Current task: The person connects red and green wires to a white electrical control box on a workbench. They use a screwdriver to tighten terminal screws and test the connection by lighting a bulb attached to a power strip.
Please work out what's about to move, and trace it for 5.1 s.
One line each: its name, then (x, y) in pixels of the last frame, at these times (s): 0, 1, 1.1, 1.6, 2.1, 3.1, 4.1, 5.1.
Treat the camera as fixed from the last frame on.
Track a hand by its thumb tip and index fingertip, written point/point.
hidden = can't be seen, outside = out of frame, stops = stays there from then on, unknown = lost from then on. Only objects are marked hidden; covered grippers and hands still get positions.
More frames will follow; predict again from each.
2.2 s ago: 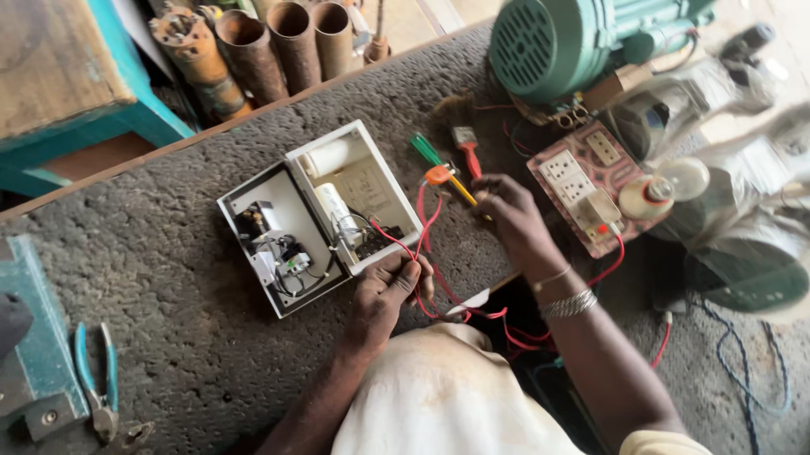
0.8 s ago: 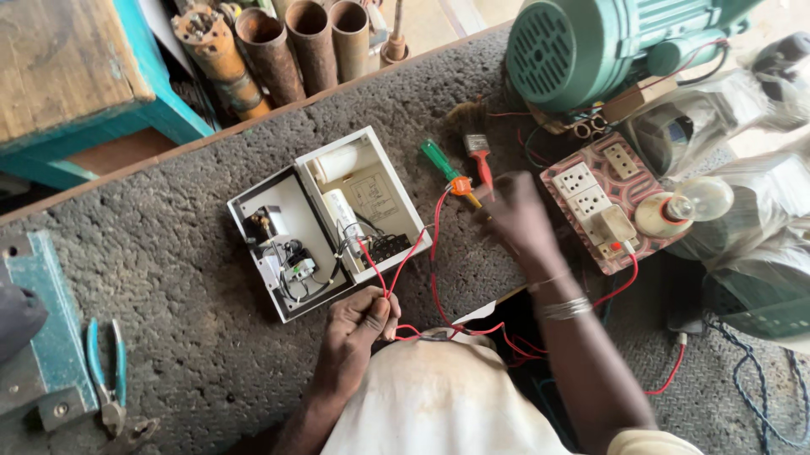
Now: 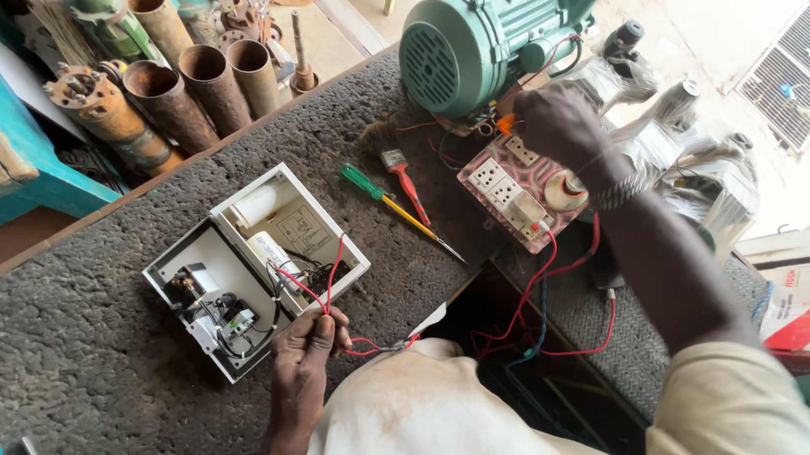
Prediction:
red twin test lead wire: (327, 312) (326, 311) (323, 306) (357, 298) (387, 334) (369, 291) (378, 295) (376, 296)
orange plug: (508, 124) (516, 139) (516, 140) (536, 139) stops
clear light bulb: (593, 170) (593, 170) (593, 170) (593, 170) (593, 170) (593, 170) (593, 170) (605, 157)
left hand: (329, 316)/(347, 326) (328, 316)/(348, 309) (326, 312)/(343, 300) (358, 311)/(373, 309) (333, 310)/(340, 292) (350, 294)/(356, 279) (383, 295)/(375, 283) (382, 300)/(372, 284)
right hand: (521, 118)/(525, 123) (531, 139)/(535, 140) (532, 132)/(539, 129) (372, 286)/(362, 286) (402, 265)/(397, 264) (382, 280)/(381, 283) (524, 194)/(559, 163) (610, 175)/(619, 145)

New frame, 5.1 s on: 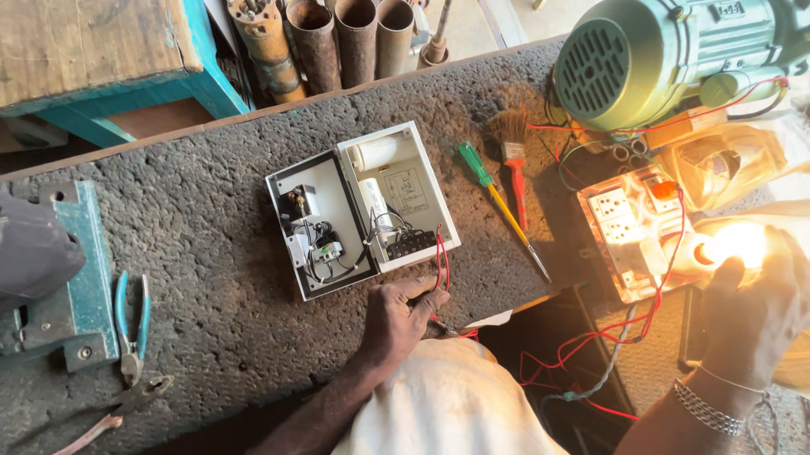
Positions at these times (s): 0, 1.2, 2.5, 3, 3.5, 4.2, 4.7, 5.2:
red twin test lead wire: (442, 288) (413, 295) (335, 344) (331, 343) (331, 344) (333, 343) (330, 346) (332, 335)
left hand: (446, 295)/(441, 275) (409, 302)/(408, 292) (308, 291)/(306, 298) (309, 290)/(308, 297) (310, 289)/(307, 297) (311, 286)/(307, 297) (313, 285)/(310, 298) (306, 282)/(304, 295)
right hand: (741, 266)/(766, 239) (418, 286)/(421, 288) (365, 279)/(370, 280) (350, 275)/(353, 278) (349, 274)/(354, 276) (350, 273)/(354, 275) (344, 275)/(344, 270) (334, 249)/(334, 249)

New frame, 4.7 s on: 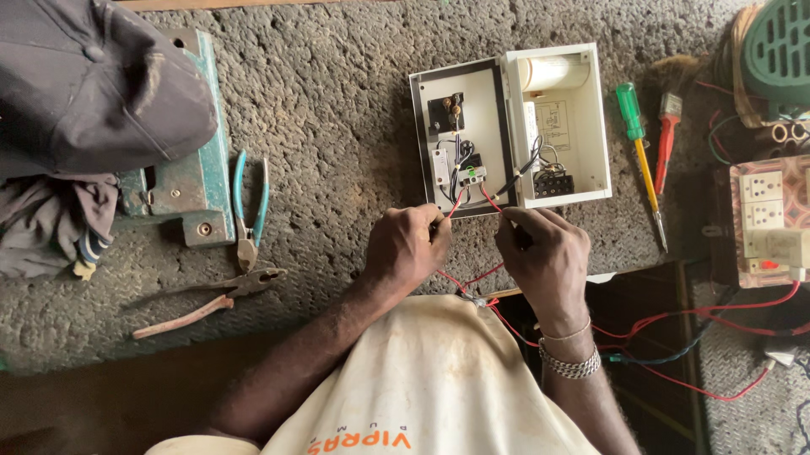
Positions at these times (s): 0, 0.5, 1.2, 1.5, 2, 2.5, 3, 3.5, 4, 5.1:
red twin test lead wire: (464, 287) (480, 278) (477, 271) (478, 273) (479, 275) (475, 277) (475, 275) (478, 273) (475, 273) (483, 256)
right hand: (503, 218)/(504, 213) (514, 189)/(514, 189) (495, 173)/(493, 175) (496, 174)/(493, 174) (496, 172)/(493, 175) (492, 176)/(490, 178) (496, 173)/(497, 179) (496, 172)/(496, 176) (491, 171)/(490, 174) (486, 140)/(484, 143)

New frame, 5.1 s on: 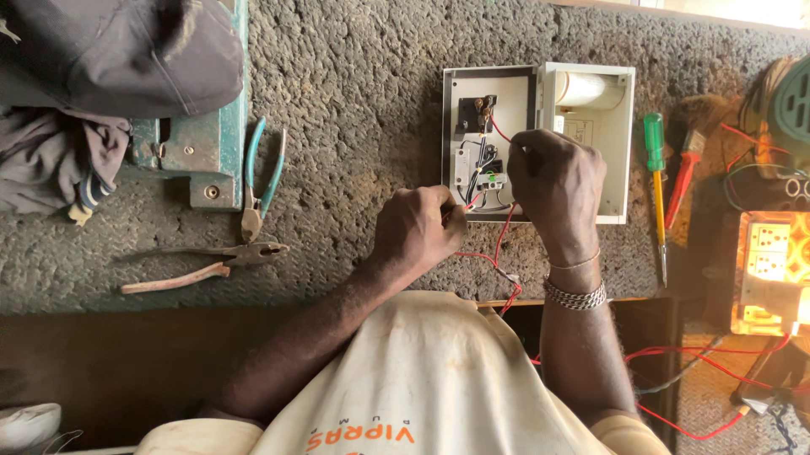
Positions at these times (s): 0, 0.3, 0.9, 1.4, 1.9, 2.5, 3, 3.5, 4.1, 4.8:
red twin test lead wire: (495, 262) (494, 262) (494, 262) (494, 261) (497, 258) (494, 269) (486, 275) (478, 279) stops
right hand: (519, 145)/(515, 148) (518, 144)/(515, 148) (515, 146)/(512, 149) (518, 143)/(514, 147) (507, 134)/(503, 140) (517, 154)/(513, 158) (504, 175)/(503, 175) (503, 193)/(499, 191) stops

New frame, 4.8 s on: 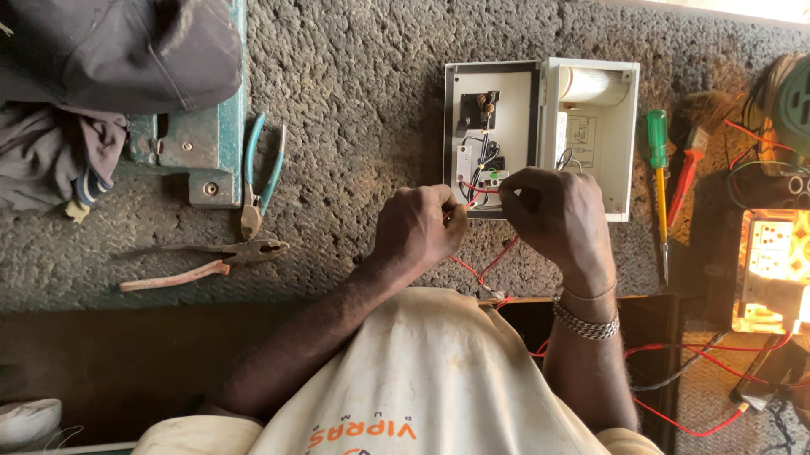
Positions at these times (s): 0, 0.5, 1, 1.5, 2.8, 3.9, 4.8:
red twin test lead wire: (480, 278) (486, 274) (485, 274) (485, 274) (513, 283) (530, 256) (537, 256)
left hand: (460, 207)/(453, 214) (462, 209)/(452, 218) (462, 207)/(451, 217) (464, 207)/(453, 211) (463, 209)/(450, 218) (473, 195)/(460, 209) (476, 193)/(464, 203)
right hand: (509, 189)/(509, 186) (508, 173)/(508, 172) (505, 172)/(505, 170) (509, 172)/(508, 172) (630, 253)/(634, 244) (635, 236)/(636, 237) (603, 222)/(614, 221)

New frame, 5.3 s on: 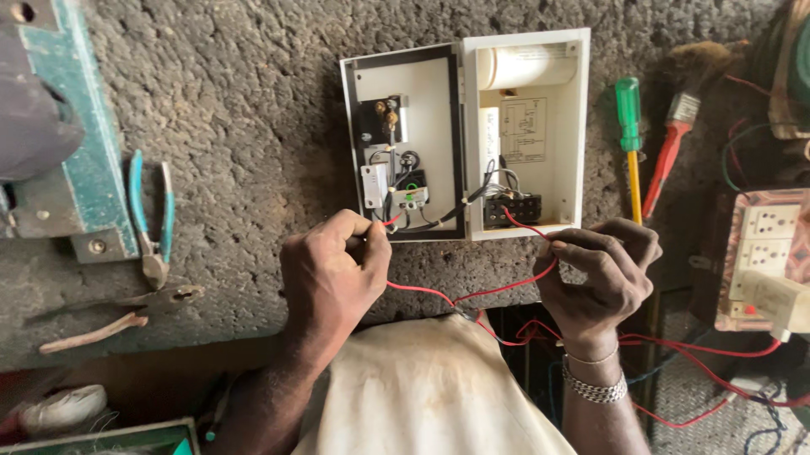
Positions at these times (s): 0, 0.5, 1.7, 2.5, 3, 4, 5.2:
left hand: (381, 223)/(366, 239) (386, 222)/(373, 237) (383, 218)/(370, 235) (384, 217)/(370, 235) (386, 219)/(370, 236) (408, 227)/(395, 243) (407, 227)/(394, 243)
right hand: (548, 249)/(556, 250) (535, 236)/(543, 240) (545, 238)/(551, 242) (546, 237)/(549, 242) (547, 234)/(552, 244) (548, 235)/(550, 245) (556, 236)/(557, 246)

